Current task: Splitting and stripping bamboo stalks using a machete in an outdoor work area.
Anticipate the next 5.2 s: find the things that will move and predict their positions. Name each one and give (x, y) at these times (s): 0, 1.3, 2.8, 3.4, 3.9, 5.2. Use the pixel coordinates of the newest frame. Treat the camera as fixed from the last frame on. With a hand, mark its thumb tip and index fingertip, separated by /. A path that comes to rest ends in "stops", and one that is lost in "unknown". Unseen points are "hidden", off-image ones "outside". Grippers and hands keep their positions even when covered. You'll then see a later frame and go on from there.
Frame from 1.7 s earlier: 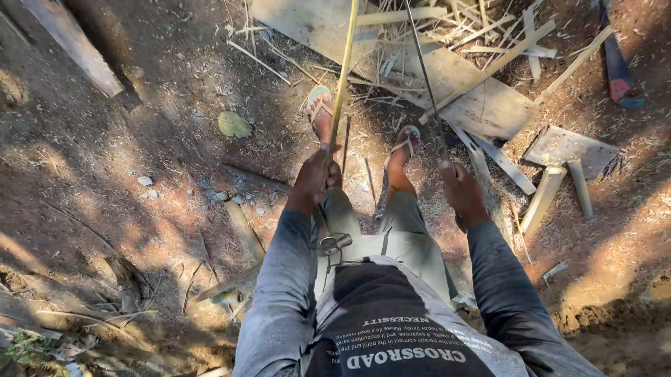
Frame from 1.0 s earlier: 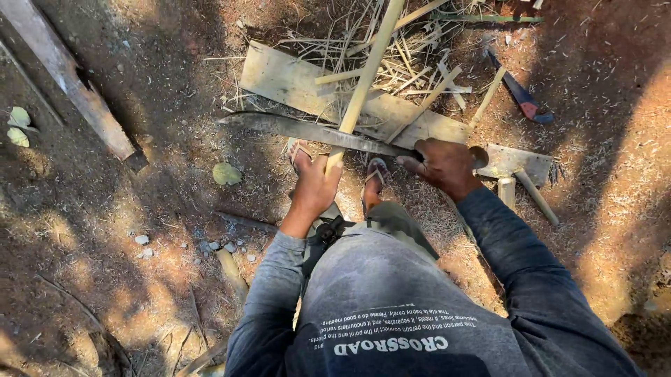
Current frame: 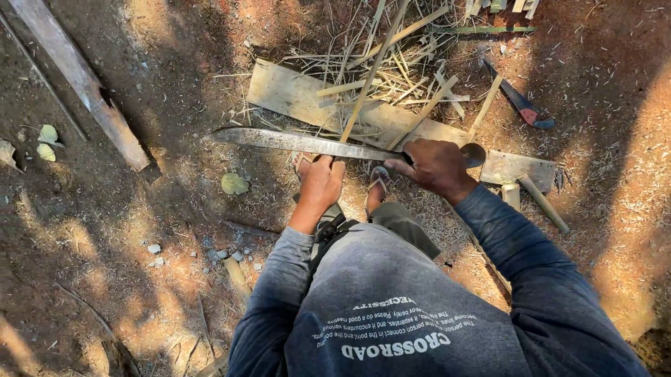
machete: (330, 147) (337, 104) (418, 49) (355, 55) (336, 55) (340, 83)
yellow-green bamboo strip: (369, 82) (362, 96) (330, 93) (348, 127) (409, 168) (343, 129)
left hand: (341, 162)/(337, 164) (331, 179)/(335, 183) (317, 186)/(323, 175) (363, 172)/(360, 174) (326, 157)/(324, 148) (322, 203)/(321, 206)
right hand: (389, 167)/(412, 157) (396, 136)/(418, 130) (411, 95)/(413, 108) (359, 143)/(356, 129) (392, 148)/(382, 148) (401, 120)/(422, 121)

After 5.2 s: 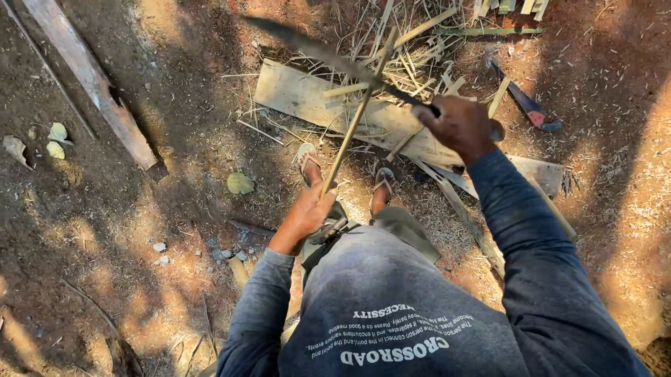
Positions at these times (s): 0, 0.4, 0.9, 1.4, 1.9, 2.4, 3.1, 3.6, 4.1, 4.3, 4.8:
machete: (356, 71) (441, 31) (306, 119) (313, 67) (324, 69) (308, 71) (382, 51) (364, 63) (333, 82) (340, 82) (357, 80)
yellow-green bamboo strip: (358, 117) (339, 131) (338, 123) (342, 139) (313, 139) (325, 135) (333, 142) (351, 131) (330, 125) (331, 130) (307, 108)
left hand: (334, 192)/(333, 194) (327, 192)/(336, 181) (319, 181)/(341, 189) (312, 185)/(341, 174) (306, 166)/(317, 150) (307, 185)/(324, 162) (333, 185)/(328, 173) (328, 119)/(309, 95) (312, 87)/(320, 79) (311, 83)/(322, 81) (287, 98)/(288, 99)
right hand: (417, 110)/(438, 112) (462, 78)/(477, 100) (391, 150)/(412, 141) (402, 117)/(424, 120) (384, 122)/(401, 133) (382, 117)/(405, 118) (384, 91)/(388, 107) (350, 111)/(354, 107) (339, 128)/(333, 113) (337, 126)/(332, 116) (357, 111)/(355, 113)

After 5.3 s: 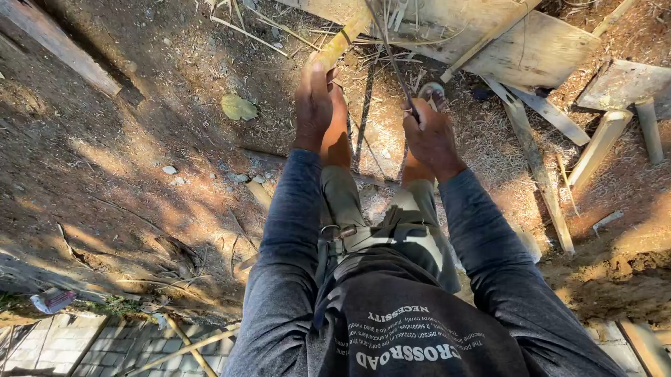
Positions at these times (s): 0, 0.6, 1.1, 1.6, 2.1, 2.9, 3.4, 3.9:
machete: (392, 58) (338, 43) (350, 44) (360, 36) (470, 85) (507, 109) (473, 132) (467, 128)
yellow-green bamboo strip: (341, 40) (349, 34) (355, 37) (352, 37) (373, 29) hidden hidden hidden
pale narrow bamboo strip: (495, 35) (495, 35) (495, 35) (495, 35) (495, 35) (495, 35) (495, 35) (479, 48)
left hand: (314, 68)/(322, 56) (328, 75)/(341, 63) (338, 84)/(341, 65) (328, 83)/(335, 74) (325, 79)/(338, 80) (446, 101)/(434, 100) (434, 88)/(424, 78) (458, 70)/(450, 60)
right hand: (407, 111)/(406, 106) (372, 91)/(375, 102) (378, 90)/(385, 100) (396, 93)/(401, 105) (469, 154)/(458, 171) (481, 169)/(472, 181) (462, 178)/(456, 188) (462, 178)/(453, 187)

